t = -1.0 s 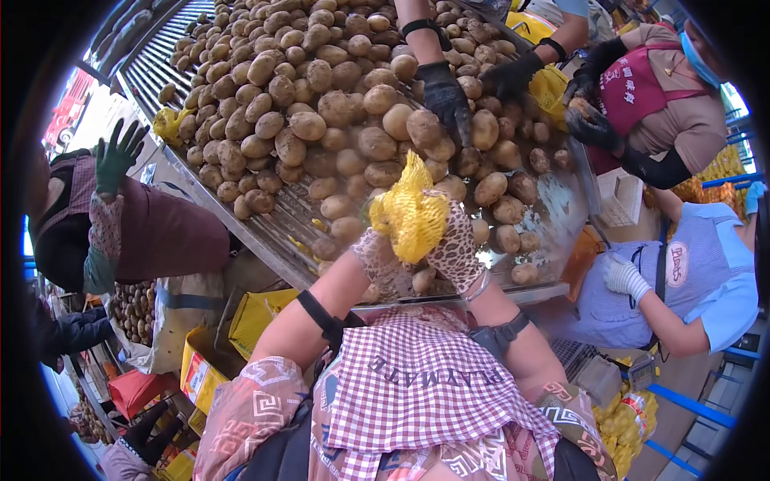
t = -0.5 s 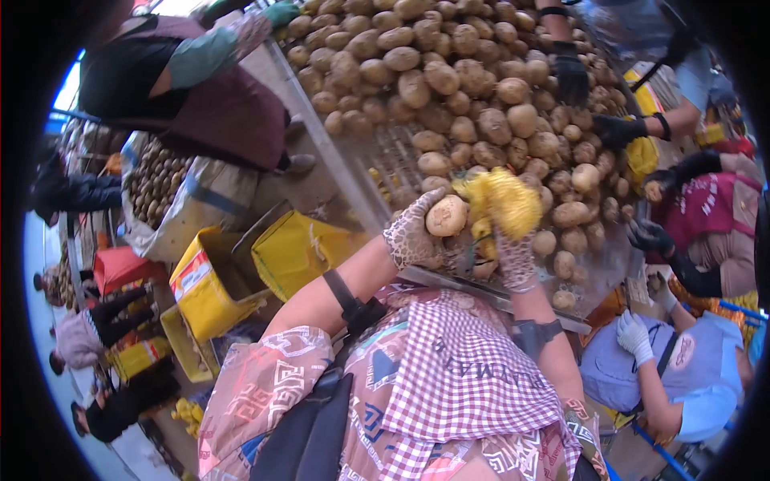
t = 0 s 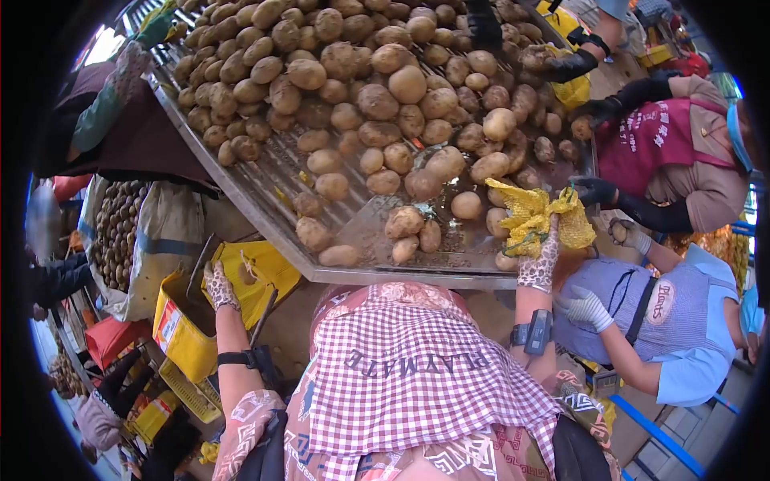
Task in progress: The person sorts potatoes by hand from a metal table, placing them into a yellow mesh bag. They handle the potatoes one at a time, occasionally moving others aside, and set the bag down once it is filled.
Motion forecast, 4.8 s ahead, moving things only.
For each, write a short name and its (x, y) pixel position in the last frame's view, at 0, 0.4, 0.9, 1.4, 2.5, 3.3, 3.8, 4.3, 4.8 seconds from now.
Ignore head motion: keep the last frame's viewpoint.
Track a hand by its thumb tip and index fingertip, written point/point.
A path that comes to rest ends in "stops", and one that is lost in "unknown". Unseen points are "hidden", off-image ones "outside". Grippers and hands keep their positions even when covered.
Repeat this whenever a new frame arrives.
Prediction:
yellow mesh bag: (538, 219) (543, 242) (544, 243) (533, 224) (398, 155) (448, 218) (512, 288) (524, 261) (528, 241)
round tan potato: (467, 206) (467, 206) (459, 175) hidden (328, 239) (242, 287) hidden hidden hidden
oval dirt-speckled potato: (445, 164) (445, 164) (445, 164) (456, 160) (326, 197) (231, 272) hidden hidden hidden
left hand: (216, 259)/(215, 255) (472, 215)/(483, 192) (479, 168)/(485, 157) (462, 179)/(456, 141) (286, 205)/(334, 196) (215, 276)/(227, 270) (448, 214)/(466, 187) (497, 188)/(494, 177) (500, 230)/(500, 210)
right hand: (554, 217)/(539, 208) (555, 242)/(548, 234) (555, 242)/(542, 235) (539, 220)/(529, 213) (390, 154)/(402, 137) (475, 218)/(456, 212) (533, 288)/(516, 268) (534, 260)/(522, 247) (541, 236)/(527, 222)

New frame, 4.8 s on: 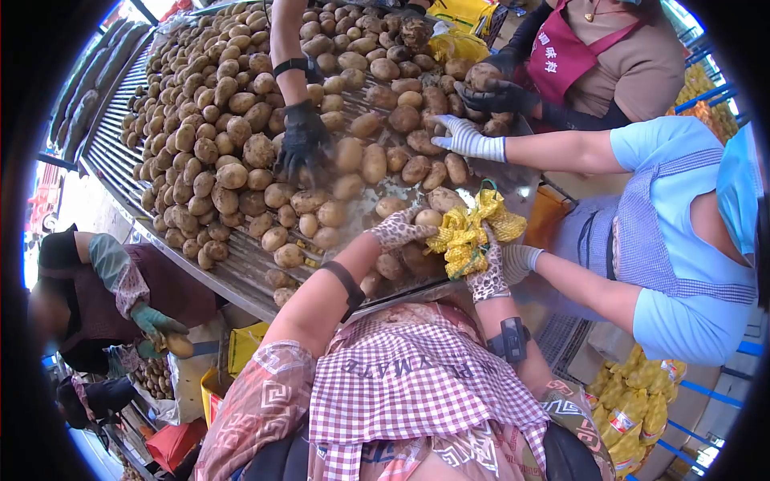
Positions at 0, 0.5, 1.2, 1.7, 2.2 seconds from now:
yellow mesh bag: (474, 231) (345, 224) (351, 168) (337, 180) (333, 219)
large oblong potato: (427, 220) (378, 228) (297, 244) (282, 244) (304, 250)
left hand: (435, 235)/(435, 215) (335, 194)/(365, 189) (263, 223)/(291, 211) (255, 223)/(281, 209) (274, 232)/(296, 217)
right hand: (482, 220)/(466, 214) (361, 240)/(357, 193) (337, 176)/(347, 168) (325, 207)/(332, 185) (323, 242)/(324, 222)

